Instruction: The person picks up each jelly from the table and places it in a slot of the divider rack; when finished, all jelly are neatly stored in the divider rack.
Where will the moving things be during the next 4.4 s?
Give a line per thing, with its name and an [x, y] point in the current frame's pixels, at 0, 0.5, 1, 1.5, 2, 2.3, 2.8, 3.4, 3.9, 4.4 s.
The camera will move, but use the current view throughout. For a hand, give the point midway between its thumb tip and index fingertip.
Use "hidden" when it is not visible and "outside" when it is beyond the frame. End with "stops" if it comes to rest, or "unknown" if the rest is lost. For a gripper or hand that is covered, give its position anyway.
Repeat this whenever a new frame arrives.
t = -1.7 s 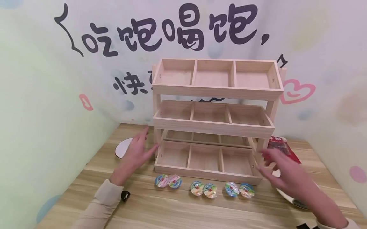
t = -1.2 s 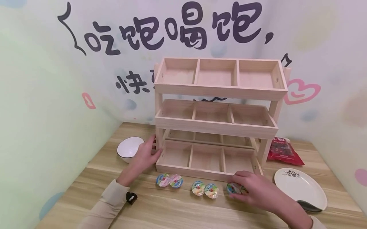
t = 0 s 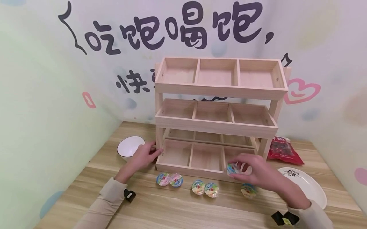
orange jelly cup: [249, 191] [249, 191] [249, 191] [249, 191] [249, 191] [249, 191] [249, 191] [245, 198] [242, 196] [242, 179]
right hand: [228, 171] [228, 164] [226, 163] [227, 164] [227, 163] [230, 162] [243, 181] [242, 193] [239, 196] [240, 177]

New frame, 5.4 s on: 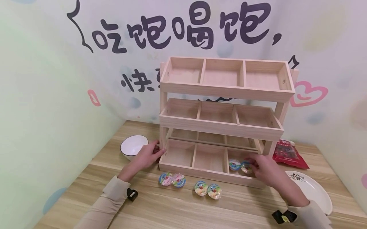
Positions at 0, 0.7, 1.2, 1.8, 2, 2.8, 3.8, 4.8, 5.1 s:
yellow jelly cup: [214, 191] [214, 191] [214, 191] [214, 191] [214, 191] [214, 191] [214, 190] [217, 161] [219, 159]
right hand: [246, 164] [241, 167] [242, 167] [240, 164] [233, 163] [211, 190] [209, 192] [211, 161] [212, 160]

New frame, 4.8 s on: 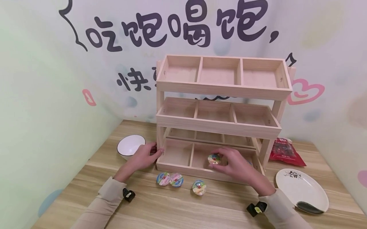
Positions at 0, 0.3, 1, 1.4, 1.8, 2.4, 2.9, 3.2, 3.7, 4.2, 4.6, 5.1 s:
yellow jelly cup: [199, 188] [199, 188] [199, 188] [199, 188] [199, 188] [199, 188] [199, 188] [200, 188] [199, 189] [201, 174] [203, 160] [204, 158]
right hand: [209, 160] [210, 159] [212, 161] [213, 161] [213, 160] [200, 177] [195, 190] [195, 191] [195, 190] [197, 176] [199, 161] [199, 159]

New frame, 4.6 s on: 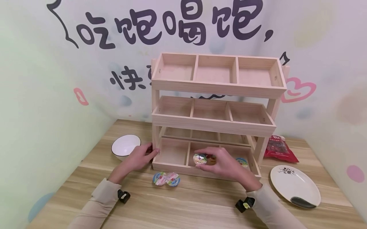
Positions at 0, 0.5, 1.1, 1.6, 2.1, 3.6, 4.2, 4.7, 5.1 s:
pink jelly cup: [173, 179] [173, 179] [173, 179] [173, 179] [173, 179] [175, 183] [176, 179] [179, 164] [181, 156]
right hand: [195, 160] [195, 158] [196, 158] [197, 159] [196, 156] [169, 184] [171, 182] [176, 165] [177, 158]

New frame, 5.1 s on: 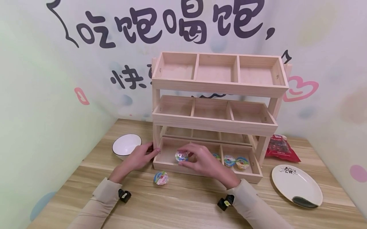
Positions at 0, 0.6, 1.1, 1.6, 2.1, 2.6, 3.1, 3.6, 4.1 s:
right hand: [178, 158] [177, 153] [176, 154] [176, 156] [177, 156] [178, 155] [170, 162] [161, 175] [160, 181]

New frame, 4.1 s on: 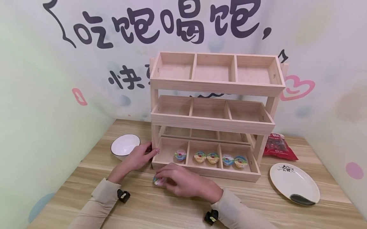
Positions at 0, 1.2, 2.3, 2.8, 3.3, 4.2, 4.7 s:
pink jelly cup: [159, 181] [159, 183] [167, 161] [171, 155] [170, 152] [167, 155] [168, 154]
right hand: [158, 181] [155, 185] [164, 162] [166, 155] [166, 151] [163, 155] [164, 155]

